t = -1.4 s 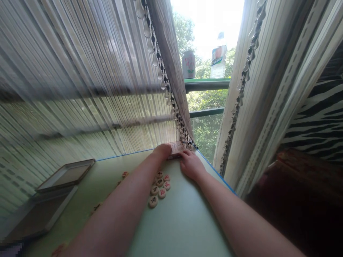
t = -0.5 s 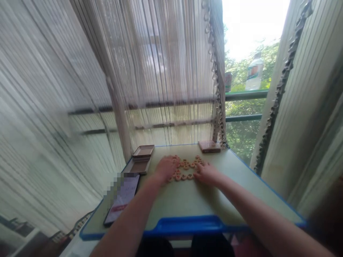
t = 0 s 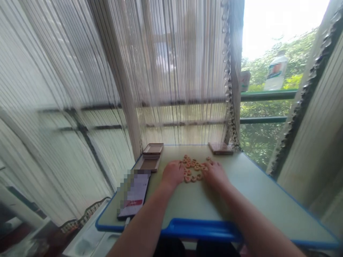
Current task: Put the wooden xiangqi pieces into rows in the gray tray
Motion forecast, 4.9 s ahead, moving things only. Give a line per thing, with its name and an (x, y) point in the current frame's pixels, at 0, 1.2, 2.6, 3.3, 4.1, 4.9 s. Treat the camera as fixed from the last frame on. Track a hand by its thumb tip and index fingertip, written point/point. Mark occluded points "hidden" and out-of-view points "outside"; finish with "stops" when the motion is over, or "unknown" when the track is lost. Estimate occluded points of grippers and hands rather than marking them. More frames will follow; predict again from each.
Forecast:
gray square tray: (147, 164) (150, 166) (150, 157) (205, 200) stops
left hand: (183, 164)/(182, 164) (142, 154)/(144, 152) (140, 150)/(142, 149) (191, 180)/(192, 183) (178, 160)/(179, 160) (175, 159)/(177, 155)
right hand: (204, 170)/(204, 165) (161, 156)/(161, 155) (158, 150)/(158, 146) (216, 189)/(211, 181) (206, 162)/(205, 159) (209, 168)/(207, 169)

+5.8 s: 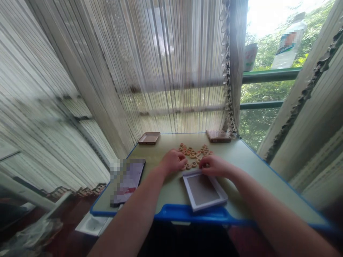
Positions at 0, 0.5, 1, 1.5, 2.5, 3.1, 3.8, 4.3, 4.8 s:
gray square tray: (204, 190) (200, 189) (203, 192) (203, 192) (208, 183) stops
left hand: (186, 161)/(186, 162) (184, 157)/(185, 158) (188, 164)/(187, 162) (180, 156)/(182, 156) (172, 158)/(179, 153) (174, 157)/(180, 156) (176, 155)/(180, 156) (175, 170)/(169, 155) (174, 162)/(173, 155)
right hand: (204, 170)/(200, 171) (204, 172)/(201, 172) (207, 167)/(202, 168) (202, 173)/(198, 172) (206, 153)/(206, 154) (207, 151)/(205, 150) (204, 154)/(201, 149) (205, 154)/(202, 153) (201, 162)/(200, 161)

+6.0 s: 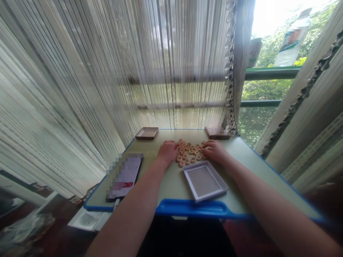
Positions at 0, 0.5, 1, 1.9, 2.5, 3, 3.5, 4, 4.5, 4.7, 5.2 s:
gray square tray: (204, 181) (204, 182) (195, 184) (198, 192) (201, 192) (199, 192) (199, 192) (199, 192) (199, 192) (199, 192) (203, 192)
round wooden xiangqi piece: hidden hidden (198, 154) (185, 177) stops
round wooden xiangqi piece: hidden hidden hidden hidden hidden hidden hidden hidden (195, 174) (193, 178) (195, 186)
left hand: (178, 147)/(179, 146) (192, 163)/(186, 164) (178, 168)/(182, 169) (183, 173)/(187, 171) (186, 167)/(184, 171) (182, 154)/(180, 161) (178, 146)/(179, 147) (174, 147)/(175, 148) (175, 156)/(178, 158) (181, 166)/(182, 167) (182, 171)/(183, 173)
right hand: (203, 149)/(202, 149) (202, 150)/(204, 150) (198, 155)/(198, 154) (192, 179)/(189, 177) (188, 177)/(187, 177) (189, 172)/(191, 172) (193, 146)/(192, 144) (188, 145)/(188, 144) (195, 180)/(198, 177) (192, 187)/(195, 185) (201, 194)/(199, 186)

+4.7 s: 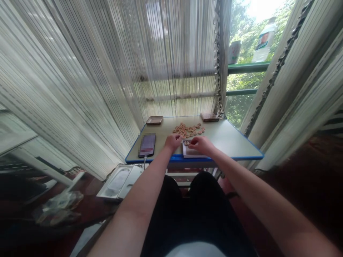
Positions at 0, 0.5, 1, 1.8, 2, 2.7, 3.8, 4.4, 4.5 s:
left hand: (182, 137)/(182, 138) (183, 140)/(183, 142) (182, 140)/(182, 142) (181, 141)/(182, 143) (181, 141)/(182, 143) (181, 140)/(182, 142) (180, 141)/(182, 142) (178, 129)/(179, 132) (178, 125)/(179, 128)
right hand: (189, 146)/(191, 146) (195, 150)/(193, 147) (187, 150)/(186, 148) (189, 145)/(186, 146) (189, 145)/(185, 146) (187, 149)/(185, 149) (188, 146)/(185, 147) (194, 141)/(190, 140) (194, 141)/(190, 140)

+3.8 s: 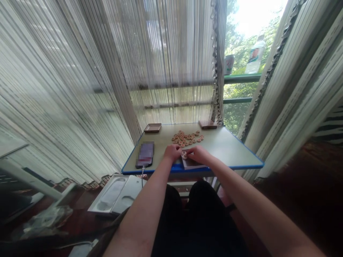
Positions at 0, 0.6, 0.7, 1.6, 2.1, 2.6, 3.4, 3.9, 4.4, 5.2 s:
left hand: (180, 149)/(182, 151) (177, 136)/(179, 140) (177, 132)/(179, 136) (180, 131)/(180, 134) (181, 132)/(181, 135) (182, 133)/(181, 136) (182, 133)/(181, 136) (181, 133)/(181, 136) (181, 133)/(180, 136) (178, 133)/(179, 133)
right hand: (188, 155)/(186, 155) (194, 149)/(190, 148) (194, 149)/(190, 148) (189, 150)/(188, 151) (186, 150)/(185, 150) (187, 149)/(182, 150) (187, 153)/(185, 154) (187, 153)/(184, 154) (188, 144)/(187, 143) (190, 141)/(189, 139)

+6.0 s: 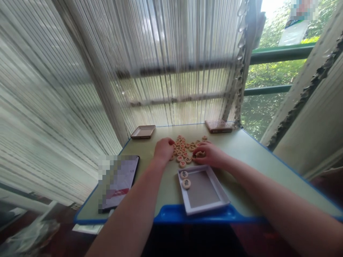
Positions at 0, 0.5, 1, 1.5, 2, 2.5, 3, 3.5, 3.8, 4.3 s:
left hand: (170, 147)/(174, 144) (169, 143)/(173, 139) (171, 143)/(174, 141) (174, 143)/(175, 142) (175, 143)/(175, 142) (175, 143)/(175, 143) (175, 143)/(175, 143) (176, 143)/(175, 143) (175, 143)/(175, 143) (189, 156)/(188, 154)
right hand: (194, 159)/(193, 156) (187, 177)/(183, 171) (185, 179)/(182, 173) (188, 177)/(183, 173) (190, 188)/(191, 185) (188, 188)/(191, 184) (189, 187)/(192, 187) (190, 189)/(191, 187) (190, 185)/(194, 184) (199, 151)/(196, 150)

